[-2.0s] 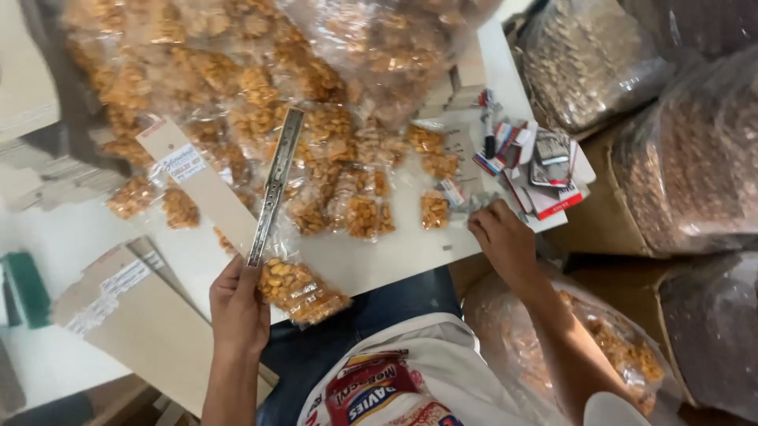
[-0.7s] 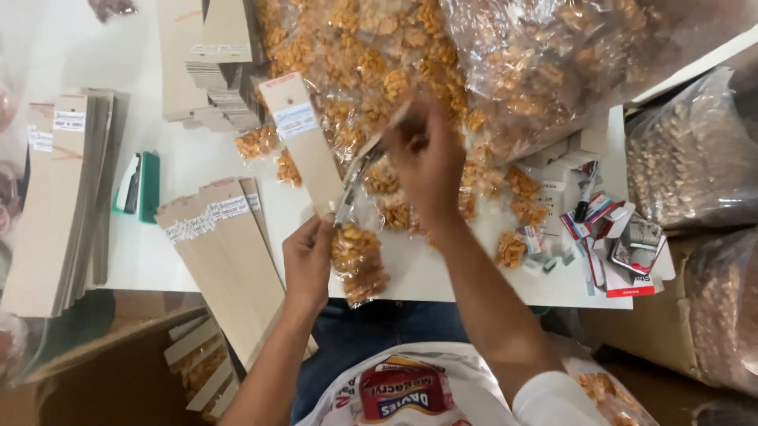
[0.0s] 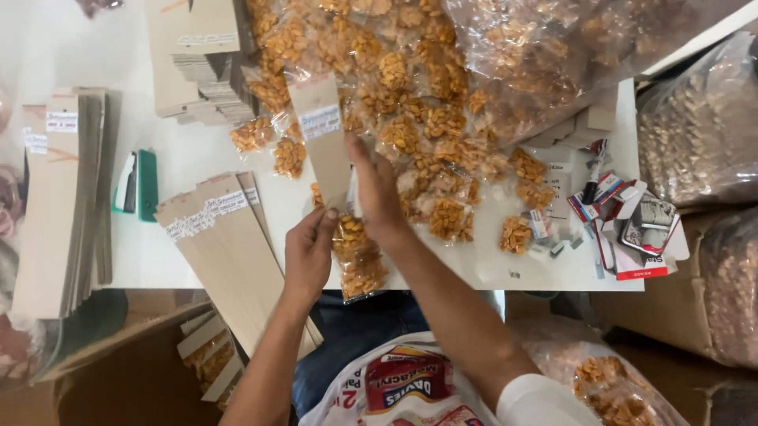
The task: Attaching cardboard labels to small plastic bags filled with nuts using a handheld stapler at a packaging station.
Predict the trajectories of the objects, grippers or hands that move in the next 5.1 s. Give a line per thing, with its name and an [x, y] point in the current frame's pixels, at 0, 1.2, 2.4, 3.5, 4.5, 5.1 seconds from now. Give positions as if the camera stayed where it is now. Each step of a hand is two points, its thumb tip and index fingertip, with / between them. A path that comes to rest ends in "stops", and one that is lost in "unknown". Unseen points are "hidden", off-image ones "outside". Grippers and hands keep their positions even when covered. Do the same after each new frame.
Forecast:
beige metal stapler: [359, 178] [357, 152] [359, 145] [363, 152] [399, 140] [425, 115]
labeled cardboard strip with nut bags: [338, 189] [331, 191] [336, 197] [335, 200] [350, 203] [335, 206]
left hand: [332, 213]/[346, 223] [318, 201]/[336, 219] [318, 197]/[335, 202] [305, 183]/[309, 172] [326, 181]/[340, 190] [292, 174]/[287, 168]
right hand: [340, 136]/[332, 161] [337, 123]/[328, 145] [323, 147]/[343, 154] [342, 166]/[341, 154] [401, 156]/[408, 125] [425, 128]/[431, 102]

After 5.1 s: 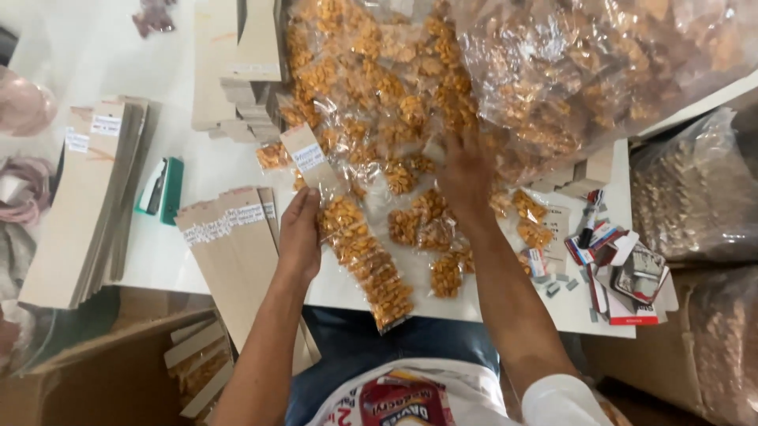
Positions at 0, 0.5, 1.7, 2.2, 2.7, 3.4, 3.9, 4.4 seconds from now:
beige metal stapler: [438, 151] [375, 158] [409, 231] [473, 225] [432, 269] [406, 225] [399, 259] [399, 241]
labeled cardboard strip with nut bags: [347, 227] [360, 223] outside hidden hidden hidden hidden hidden
labeled cardboard strip: hidden hidden hidden hidden [268, 276] [275, 274] [246, 250] [336, 130]
small bag of nuts: hidden hidden hidden hidden hidden [394, 219] [382, 236] [373, 264]
left hand: [311, 193]/[306, 188] [303, 189]/[327, 218] outside [70, 353]/[110, 333] [309, 331]/[266, 307] [278, 338]/[245, 311] [231, 328]/[242, 338] [347, 235]/[355, 233]
right hand: [437, 164]/[444, 141] [351, 173]/[364, 165] [416, 188]/[398, 219] [444, 230]/[466, 200] [440, 271]/[426, 237] [389, 230]/[414, 217] [407, 263]/[396, 243] [376, 246]/[384, 235]

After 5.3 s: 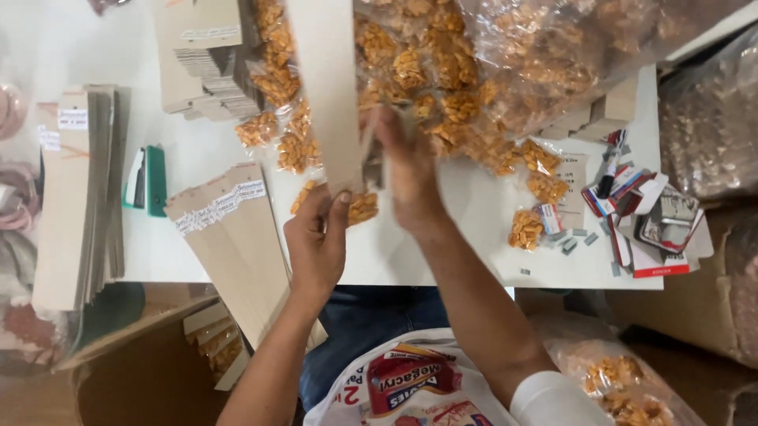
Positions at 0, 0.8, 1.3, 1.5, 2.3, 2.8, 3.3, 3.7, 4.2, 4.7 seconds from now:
beige metal stapler: [379, 154] [449, 139] [390, 132] [385, 135] [380, 165] [371, 149] [408, 137] [366, 162] [362, 150] [384, 153]
labeled cardboard strip: [328, 83] [301, 54] [328, 52] [340, 55] [329, 90] [341, 93] [302, 124] [310, 124] [335, 128] [318, 135]
small bag of nuts: hidden [388, 182] [370, 198] [367, 202] hidden hidden hidden hidden hidden hidden
small bag of nuts: hidden hidden hidden hidden hidden hidden hidden hidden [413, 154] [382, 175]
left hand: [340, 195]/[348, 198] [339, 183]/[349, 175] [346, 177]/[357, 196] [359, 183]/[365, 210] [314, 167]/[333, 176] [356, 199]/[362, 196] [327, 190]/[322, 181] [336, 185]/[348, 182] [346, 200]/[351, 224] [325, 188]/[325, 181]
right hand: [380, 115]/[355, 125] [404, 159]/[405, 150] [354, 137]/[367, 140] [375, 109]/[356, 122] [362, 177]/[369, 164] [368, 107]/[350, 139] [375, 141]/[381, 147] [348, 169]/[360, 167] [353, 121]/[341, 146] [366, 154]/[372, 153]

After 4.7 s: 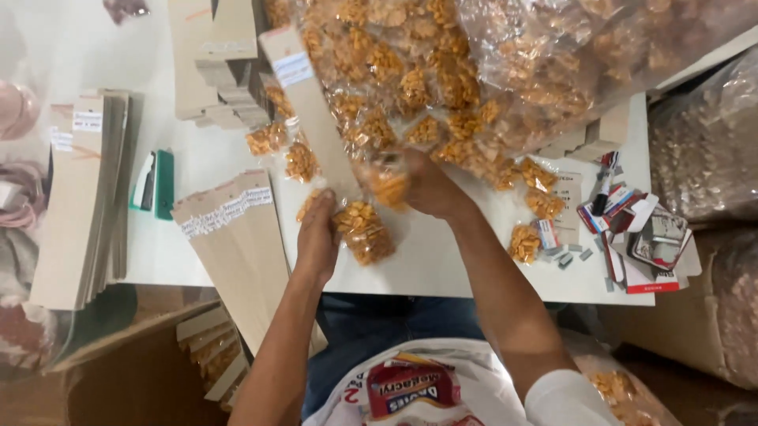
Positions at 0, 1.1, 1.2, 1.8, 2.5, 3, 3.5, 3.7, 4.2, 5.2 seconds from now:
beige metal stapler: [388, 163] [373, 136] [382, 131] [375, 186] [352, 154] [387, 142] [376, 137] [367, 129] [358, 241] [407, 149]
labeled cardboard strip: [324, 144] [304, 167] [301, 172] [315, 166] [325, 166] [310, 174] [308, 182] [303, 188] [322, 183] [332, 189]
small bag of nuts: [386, 185] [334, 215] [332, 219] hidden hidden hidden hidden hidden hidden hidden
small bag of nuts: hidden hidden hidden hidden hidden hidden hidden hidden [399, 170] [412, 179]
left hand: [329, 195]/[329, 189] [308, 192]/[308, 185] [304, 195]/[305, 188] [302, 190]/[316, 183] [334, 196]/[339, 208] [315, 198]/[320, 211] [310, 196]/[312, 185] [301, 201]/[304, 192] [320, 186]/[328, 206] [320, 201]/[330, 219]
right hand: [372, 164]/[377, 163] [360, 153]/[372, 129] [357, 138]/[379, 126] [354, 197]/[360, 198] [334, 126]/[328, 147] [372, 154]/[394, 145] [358, 158]/[378, 150] [354, 138]/[367, 118] [340, 222]/[343, 219] [416, 160]/[414, 148]

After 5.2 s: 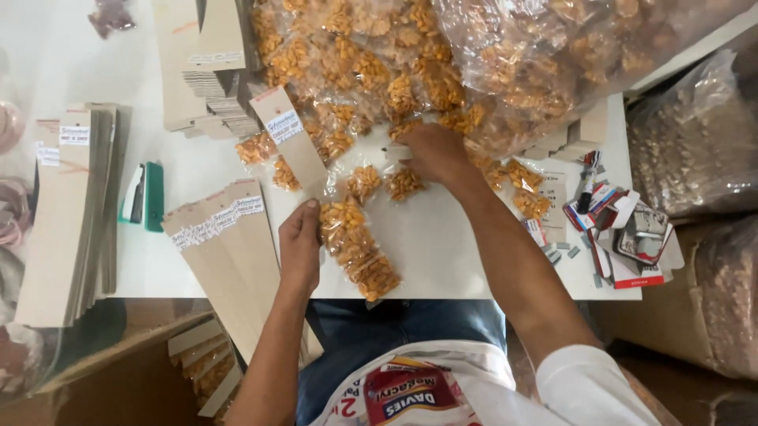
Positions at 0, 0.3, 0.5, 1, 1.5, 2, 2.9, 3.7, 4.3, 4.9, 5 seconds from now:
beige metal stapler: [398, 153] [421, 154] [365, 163] [366, 140] [404, 207] [423, 257] [480, 159] [385, 153] [417, 148] [379, 145] [373, 145]
labeled cardboard strip: [324, 193] [331, 191] [343, 187] [350, 194] [335, 184] [332, 207] [340, 199] [365, 201] [375, 210] [370, 211] [367, 216]
small bag of nuts: [404, 182] [364, 204] [343, 210] [353, 208] hidden hidden hidden hidden hidden hidden hidden
left hand: [313, 204]/[323, 222] [316, 201]/[320, 189] [318, 185]/[333, 186] [330, 192]/[336, 224] [318, 189]/[326, 202] [301, 191]/[307, 201] [319, 198]/[330, 203] [343, 177]/[354, 190] [348, 189]/[365, 195] [339, 166]/[357, 170] [336, 171]/[354, 176]
right hand: [407, 164]/[405, 151] [388, 185]/[386, 175] [349, 180]/[355, 159] [350, 103]/[340, 131] [388, 201]/[387, 210] [399, 277]/[387, 250] [475, 178]/[471, 132] [367, 167]/[376, 161] [409, 160]/[419, 132] [357, 160]/[363, 148] [354, 163]/[362, 151]

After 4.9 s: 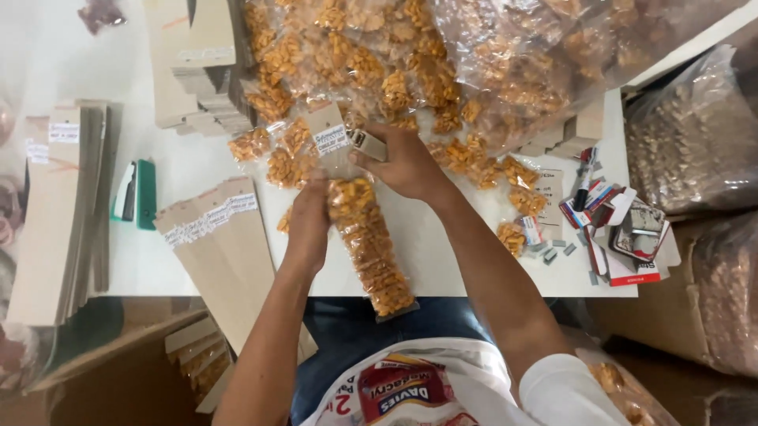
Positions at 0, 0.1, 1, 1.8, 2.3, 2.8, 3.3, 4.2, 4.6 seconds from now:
beige metal stapler: [368, 144] [363, 144] [374, 209] [298, 235] [349, 92] [282, 34] [301, 92] [359, 268] [329, 279]
labeled cardboard strip: [360, 211] [357, 216] outside hidden hidden hidden hidden hidden hidden
left hand: [327, 166]/[347, 170] [325, 171]/[344, 176] outside [247, 324]/[236, 314] [278, 211]/[247, 185] [275, 203]/[252, 177] [277, 210]/[255, 188] [270, 351]/[242, 332] [249, 355]/[241, 359]
right hand: [346, 159]/[352, 147] [344, 163]/[351, 151] [354, 198]/[358, 213] [302, 234]/[281, 226] [350, 110]/[353, 81] [272, 53]/[288, 35] [299, 100]/[290, 74] [372, 267]/[345, 256] [330, 260]/[328, 263]

